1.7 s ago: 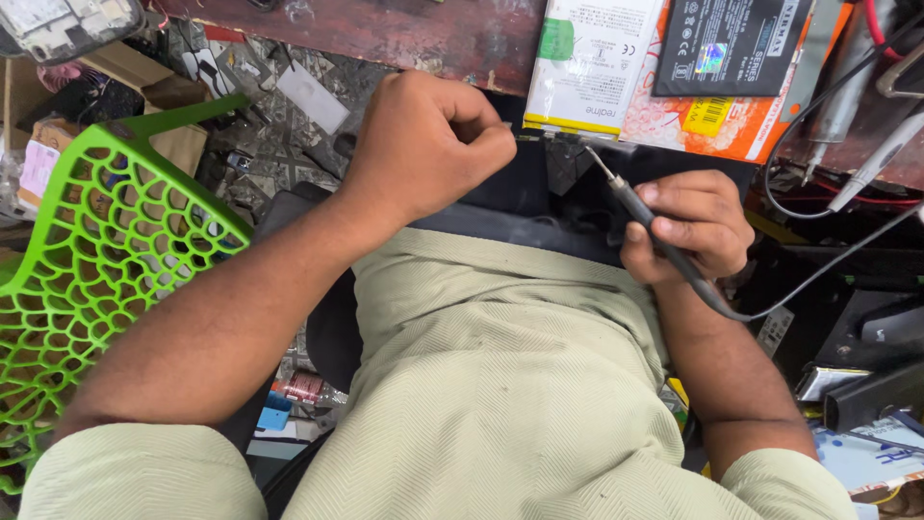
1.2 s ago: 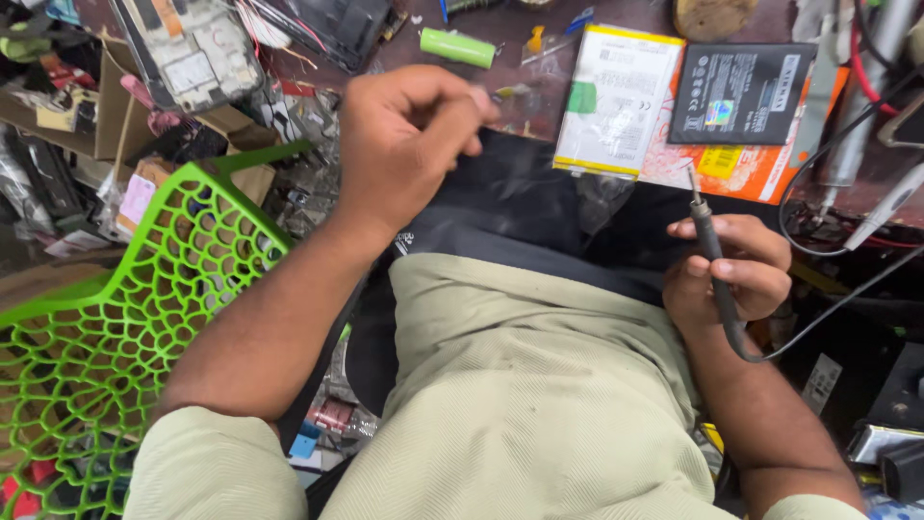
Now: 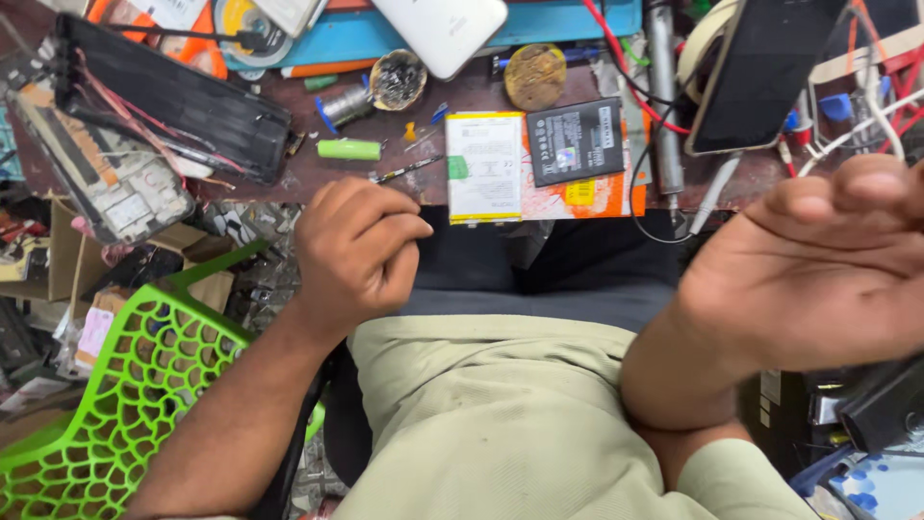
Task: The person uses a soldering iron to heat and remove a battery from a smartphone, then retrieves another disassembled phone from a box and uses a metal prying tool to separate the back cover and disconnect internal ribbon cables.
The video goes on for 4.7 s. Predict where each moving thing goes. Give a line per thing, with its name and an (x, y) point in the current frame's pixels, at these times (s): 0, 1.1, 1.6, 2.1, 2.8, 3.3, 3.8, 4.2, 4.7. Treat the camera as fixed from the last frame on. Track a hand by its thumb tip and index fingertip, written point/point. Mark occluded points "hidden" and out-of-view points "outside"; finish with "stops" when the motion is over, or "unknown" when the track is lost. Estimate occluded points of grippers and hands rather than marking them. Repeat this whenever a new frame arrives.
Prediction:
soldering iron with black handle: hidden (815, 258) (819, 262) (808, 277) (824, 291) (863, 307) (832, 286) (610, 262) (677, 229)
white battery with yellow edges: (484, 168) (504, 125) (562, 191) (588, 169) (582, 171) (667, 38) outside outside outside
black phone battery: (575, 142) (575, 142) (575, 142) (608, 150) (608, 131) (694, 5) outside outside outside
grey phone battery: hidden hidden hidden hidden hidden hidden hidden (347, 2) outside
left hand: (407, 229)/(419, 228) (491, 198)/(494, 189) (545, 226)/(572, 139) (571, 196)/(590, 122) (562, 190)/(601, 58) unknown
right hand: outside (809, 290)/(801, 244) (818, 297)/(807, 254) (806, 311)/(798, 269) (819, 330)/(808, 289) (849, 352)/(843, 310) (835, 338)/(814, 287) (604, 257)/(596, 232) (669, 245)/(665, 214)

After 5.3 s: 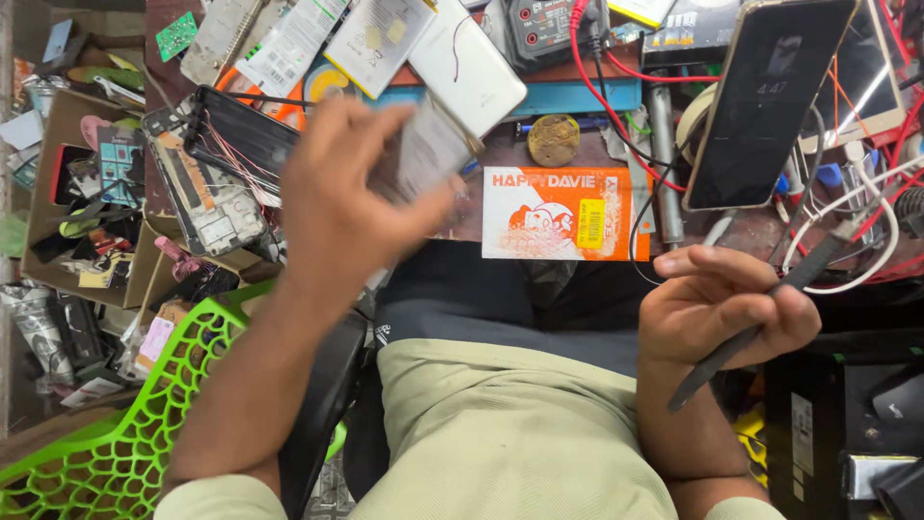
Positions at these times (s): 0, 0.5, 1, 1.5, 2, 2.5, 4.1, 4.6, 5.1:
soldering iron with black handle: (772, 303) (645, 303) (650, 294) (643, 320) (645, 320) (609, 334) hidden hidden hidden
grey phone battery: (432, 149) (569, 314) (547, 308) (544, 310) (547, 309) (540, 322) (512, 315) (508, 303) (539, 263)
left hand: (445, 187)/(408, 117) (546, 326)/(545, 299) (522, 315)/(518, 294) (513, 320)/(509, 306) (520, 320)/(516, 296) (531, 328)/(512, 304) (535, 303)/(510, 301) (514, 308)/(515, 276) (542, 270)/(539, 244)
right hand: (749, 319)/(771, 283) (555, 320)/(621, 316) (571, 314)/(625, 323) (566, 301)/(608, 339) (555, 305)/(612, 337) (531, 318)/(578, 352) unknown

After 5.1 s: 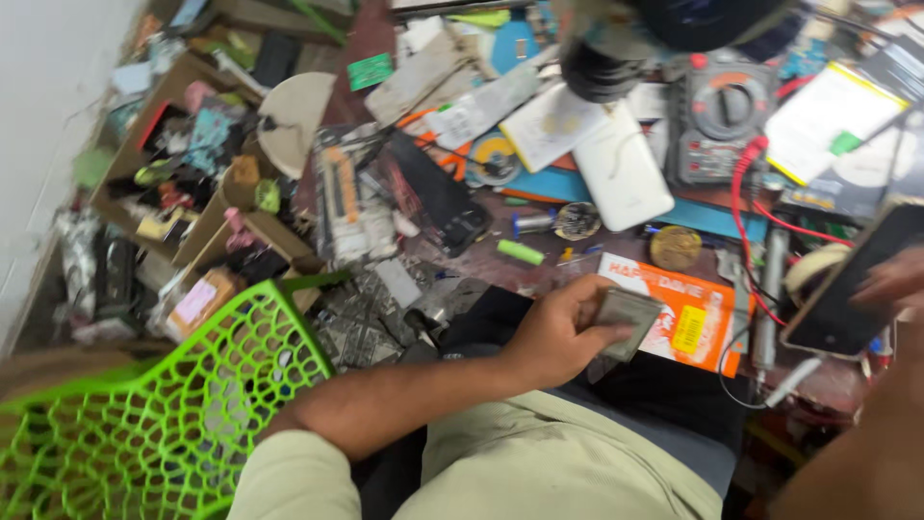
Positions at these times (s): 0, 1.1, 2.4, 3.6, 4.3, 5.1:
grey phone battery: (625, 322) (612, 263) (513, 34) (513, 34) (513, 34) hidden
left hand: (624, 329)/(625, 305) (598, 259)/(591, 236) (434, 106)/(450, 78) (445, 84)/(472, 45) (615, 374)/(618, 369) (850, 324)/(835, 315)
right hand: (802, 313)/(838, 288) (619, 340)/(625, 317) (499, 438)/(490, 417) unknown

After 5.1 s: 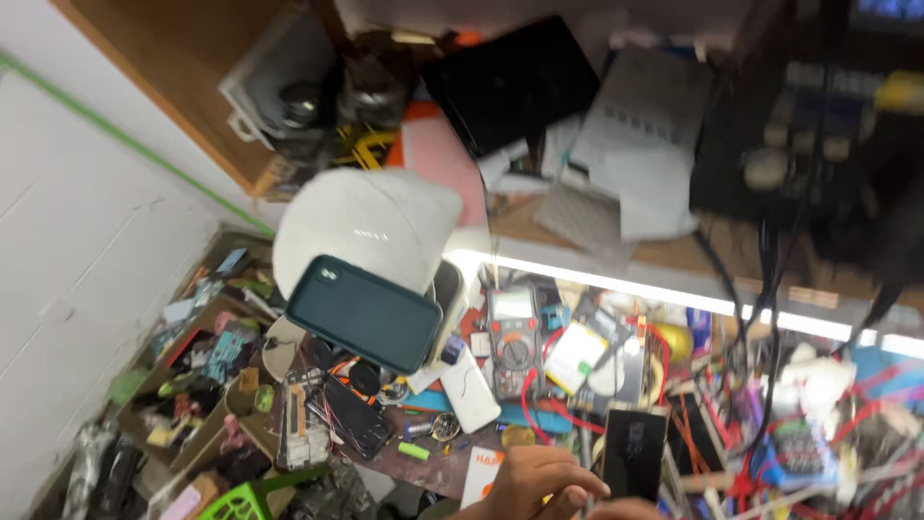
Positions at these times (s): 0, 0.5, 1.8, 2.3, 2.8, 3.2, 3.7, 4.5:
left hand: (589, 495)/(596, 489) (713, 422)/(726, 429) (704, 446)/(710, 405) unknown
right hand: (591, 512)/(588, 489) (675, 494)/(673, 474) outside unknown

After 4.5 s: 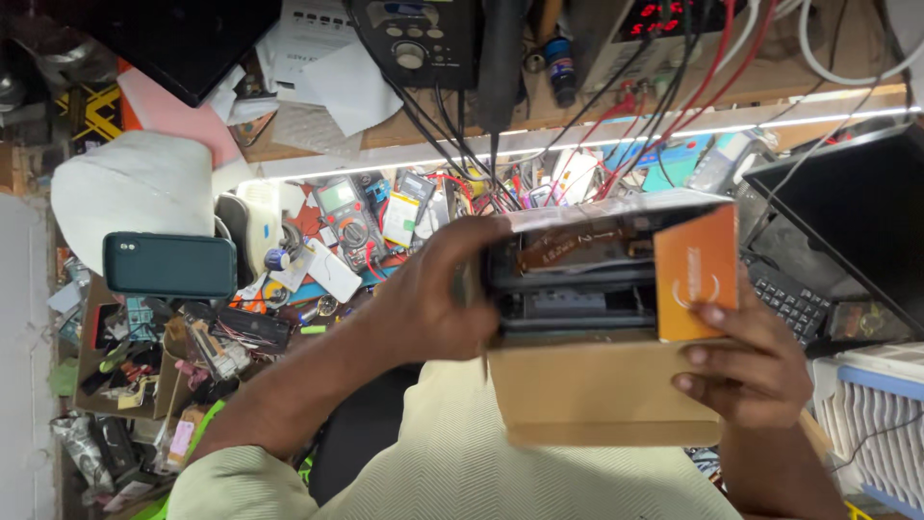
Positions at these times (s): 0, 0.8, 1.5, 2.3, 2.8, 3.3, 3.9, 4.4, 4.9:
orange and brown cardboard box: (606, 296) (620, 310) (645, 291) (598, 284) (612, 275) (586, 264) (576, 330) (588, 335) (579, 332)
phone frame with orange ribbon cable: (575, 251) (609, 272) (643, 248) (610, 254) (621, 252) (586, 250) (595, 320) (609, 303) (604, 302)
left hand: (501, 325)/(493, 285) (465, 391)/(458, 376) (541, 318)/(519, 244) (510, 305)/(519, 222) (515, 332)/(528, 220) (541, 304)/(507, 245) (550, 349)/(565, 299) (549, 329)/(547, 310) (532, 309)/(561, 308)
right hand: (668, 380)/(690, 382) (815, 291)/(878, 227) (714, 320)/(717, 239) (690, 325)/(710, 227) (691, 315)/(695, 223) (674, 295)/(637, 246) (656, 368)/(637, 281) (663, 376)/(631, 319) (661, 375)/(638, 303)

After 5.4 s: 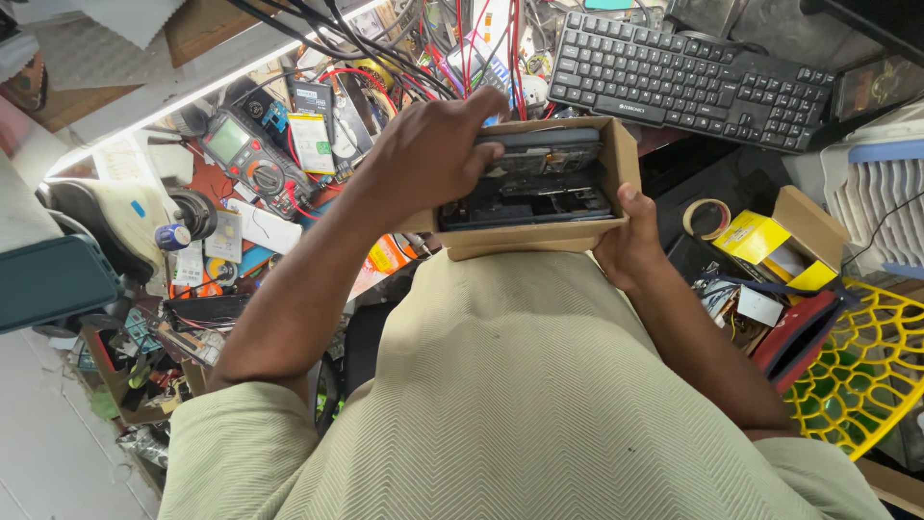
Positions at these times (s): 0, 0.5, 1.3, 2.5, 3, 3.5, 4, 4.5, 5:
orange and brown cardboard box: (528, 185) (530, 179) (541, 199) (515, 202) (429, 246) (452, 233) (475, 225) (469, 213) (495, 219)
phone frame with orange ribbon cable: (537, 140) (537, 137) (536, 162) hidden hidden hidden hidden hidden hidden
disassembled phone with pale battery: hidden hidden hidden (590, 126) (624, 69) (498, 42) (485, 57) (444, 60) (444, 60)
left hand: (499, 156)/(497, 116) (498, 123)/(517, 106) (478, 202)/(526, 148) (467, 153)/(495, 147) (339, 284)/(385, 213) (378, 269)/(406, 198) (403, 248)/(435, 180) (416, 187)/(447, 169) (453, 177)/(481, 168)
right hand: (629, 189)/(583, 167) (633, 182)/(588, 162) (661, 194)/(612, 166) (649, 132)/(646, 119) (647, 76)/(640, 69) (502, 52)/(507, 61) (492, 63)/(498, 50) (579, 189)/(568, 162) (520, 254)/(512, 247)

